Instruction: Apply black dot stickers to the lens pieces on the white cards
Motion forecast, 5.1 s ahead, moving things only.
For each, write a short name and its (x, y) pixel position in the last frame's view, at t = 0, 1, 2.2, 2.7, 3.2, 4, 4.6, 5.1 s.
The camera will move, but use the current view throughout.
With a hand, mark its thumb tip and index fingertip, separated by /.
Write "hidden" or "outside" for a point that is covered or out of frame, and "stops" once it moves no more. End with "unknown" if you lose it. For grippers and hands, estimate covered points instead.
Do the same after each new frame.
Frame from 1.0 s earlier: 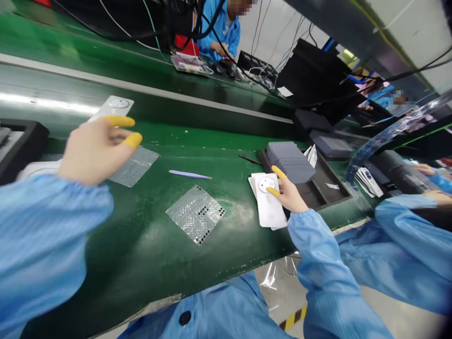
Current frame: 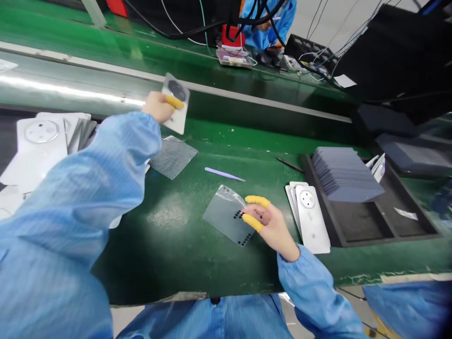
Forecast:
white card with lens piece: (180, 139) (209, 231) (203, 220) (203, 221) (201, 220) (201, 228) (197, 231) (194, 231)
clear sheet of black dot stickers: (230, 215) (239, 238) (235, 213) stops
right hand: (244, 219)/(245, 205) (219, 229)/(212, 226) (221, 216)/(210, 209) (213, 228)/(208, 219) (209, 232)/(203, 217) (211, 231)/(205, 215) (212, 225)/(213, 199) (210, 229)/(215, 198)

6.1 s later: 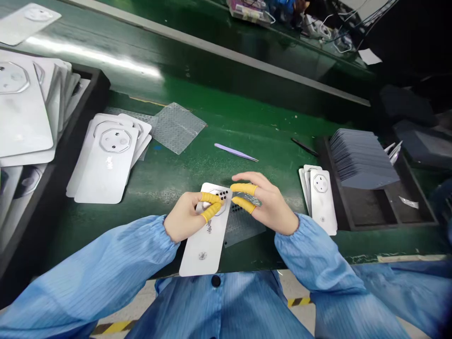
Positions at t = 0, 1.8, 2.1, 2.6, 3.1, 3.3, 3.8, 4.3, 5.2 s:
white card with lens piece: (206, 230) hidden (211, 216) (212, 215) (211, 217) (211, 220) (212, 222) (215, 225) (210, 220)
right hand: (234, 200)/(229, 190) (232, 198)/(225, 188) (220, 212)/(210, 202) (216, 219)/(210, 202) (215, 218)/(204, 194) (221, 219)/(209, 193) (217, 223)/(205, 199) (233, 201)/(243, 173) (226, 205)/(237, 180)

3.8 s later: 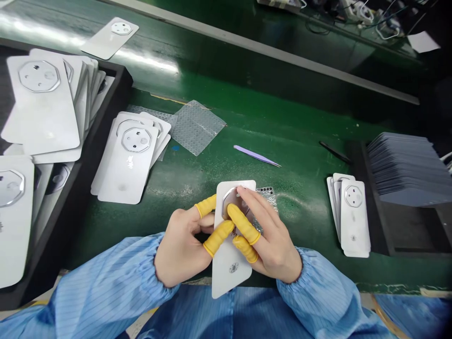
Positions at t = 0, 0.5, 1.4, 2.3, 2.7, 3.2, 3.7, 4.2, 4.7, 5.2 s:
white card with lens piece: (233, 238) (240, 245) (234, 238) (200, 218) (202, 212) (206, 212) (208, 212) (205, 213) (202, 217) hidden
purple tweezers: (256, 155) (256, 155) (256, 155) (254, 154) (228, 190) (225, 190) (232, 176) (240, 163) (262, 154) (262, 154)
left hand: (236, 229)/(238, 225) (239, 227)/(246, 210) (239, 218)/(245, 207) (196, 208)/(203, 204) (191, 206)/(190, 222) (193, 210)/(196, 218) (191, 212)/(193, 222) (197, 210)/(195, 212) (202, 210)/(193, 210) outside/(246, 310)
right hand: (238, 238)/(227, 212) (257, 216)/(274, 186) (249, 219)/(265, 193) (257, 155)/(254, 152) (244, 198)/(220, 190) (227, 195)/(220, 190) unknown

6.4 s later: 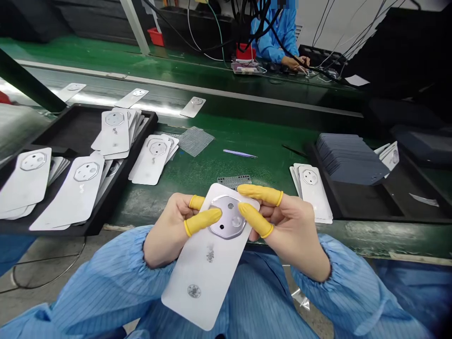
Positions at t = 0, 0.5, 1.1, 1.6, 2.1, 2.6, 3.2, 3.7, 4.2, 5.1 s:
white card with lens piece: (210, 254) (177, 265) (204, 246) (300, 194) (314, 193) stops
white card with lens piece: (193, 106) (193, 106) (193, 106) (193, 106) (193, 106) (193, 106) (193, 106) (220, 98) (222, 97) (224, 159)
left hand: (229, 216)/(227, 225) (230, 196)/(226, 213) (248, 199)/(239, 211) (232, 180)/(232, 173) (222, 185)/(220, 169) (222, 186)/(222, 188) (221, 193)/(222, 201) (223, 110)/(219, 108) (227, 108)/(224, 108) (230, 182)/(235, 175)
right hand: (238, 211)/(236, 191) (273, 229)/(256, 203) (263, 207)/(258, 189) (305, 177)/(308, 164) (235, 197)/(228, 191) (239, 180)/(234, 172) (226, 191)/(221, 186) (230, 190)/(223, 184) (239, 183)/(234, 175) (237, 184)/(228, 174)

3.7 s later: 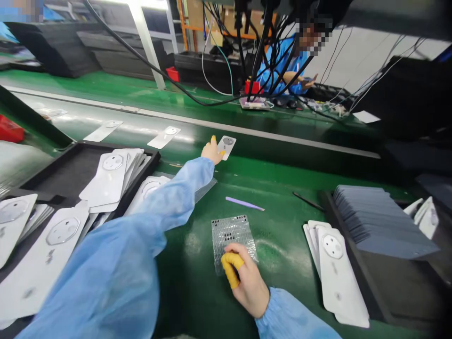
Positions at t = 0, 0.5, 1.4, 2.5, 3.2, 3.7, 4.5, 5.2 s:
white card with lens piece: (225, 147) (228, 146) (222, 258) (223, 253) (201, 230) (207, 261) (216, 270) (221, 266)
clear sheet of black dot stickers: (234, 242) (234, 242) (234, 242) (234, 242) (234, 242) (240, 254) (246, 237) (246, 237)
left hand: (228, 155)/(224, 152) (232, 155)/(229, 153) (230, 268)/(236, 253) (232, 279)/(233, 278) (208, 220)/(198, 206) (215, 239)/(219, 237) (228, 258)/(226, 253) (226, 258)/(227, 252)
right hand: (229, 266)/(221, 260) (241, 258)/(236, 249) (238, 270)/(228, 258) (239, 280)/(233, 264) (242, 247)/(247, 226) (248, 250)/(248, 231) (229, 259)/(224, 252) (231, 255)/(228, 250)

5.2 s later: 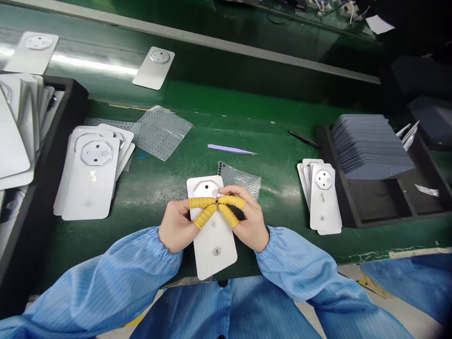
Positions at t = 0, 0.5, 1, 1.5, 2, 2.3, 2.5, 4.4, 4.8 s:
white card with lens piece: (211, 226) (208, 226) (210, 225) (212, 225) (212, 227) (212, 228) (209, 232) (337, 209) (337, 209)
white card with lens piece: (153, 68) (153, 68) (153, 68) (153, 68) (153, 68) (153, 68) (153, 68) (197, 72) (186, 205)
clear sheet of black dot stickers: (239, 185) (239, 185) (239, 185) (239, 185) (239, 185) (239, 185) (239, 185) (230, 188) (234, 201)
right hand: (223, 206)/(218, 203) (222, 204)/(217, 201) (225, 203)/(218, 192) (214, 224)/(204, 210) (214, 227)/(203, 209) (215, 225)/(200, 205) (208, 230)/(197, 201) (250, 193)/(249, 187) (253, 203)/(258, 178)

